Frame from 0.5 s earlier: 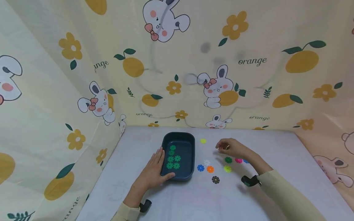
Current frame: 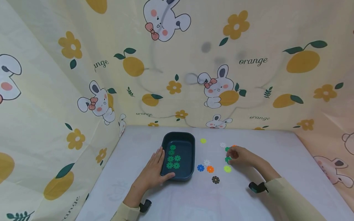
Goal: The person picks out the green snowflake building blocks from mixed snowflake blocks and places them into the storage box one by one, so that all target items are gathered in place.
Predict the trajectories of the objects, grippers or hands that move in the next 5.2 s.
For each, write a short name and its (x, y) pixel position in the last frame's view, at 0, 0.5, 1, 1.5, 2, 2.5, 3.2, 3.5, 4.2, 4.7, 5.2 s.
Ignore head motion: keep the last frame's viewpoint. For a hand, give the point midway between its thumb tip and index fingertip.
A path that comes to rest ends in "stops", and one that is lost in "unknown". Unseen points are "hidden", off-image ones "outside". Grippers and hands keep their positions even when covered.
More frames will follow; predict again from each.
green snowflake block: (228, 160) (227, 159) (210, 151) (193, 146) (182, 148) (179, 150) (178, 153) stops
right hand: (231, 160) (230, 157) (214, 149) (197, 144) (186, 145) (183, 147) (181, 150) (181, 148) (203, 141) (225, 145) (231, 150)

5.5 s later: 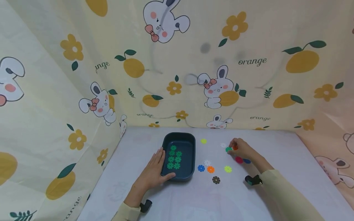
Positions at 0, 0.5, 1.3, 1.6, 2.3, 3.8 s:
green snowflake block: (228, 149) (222, 148) (189, 141) (181, 144) (179, 146) (180, 149)
right hand: (232, 150) (226, 146) (193, 139) (186, 141) (183, 143) (206, 140)

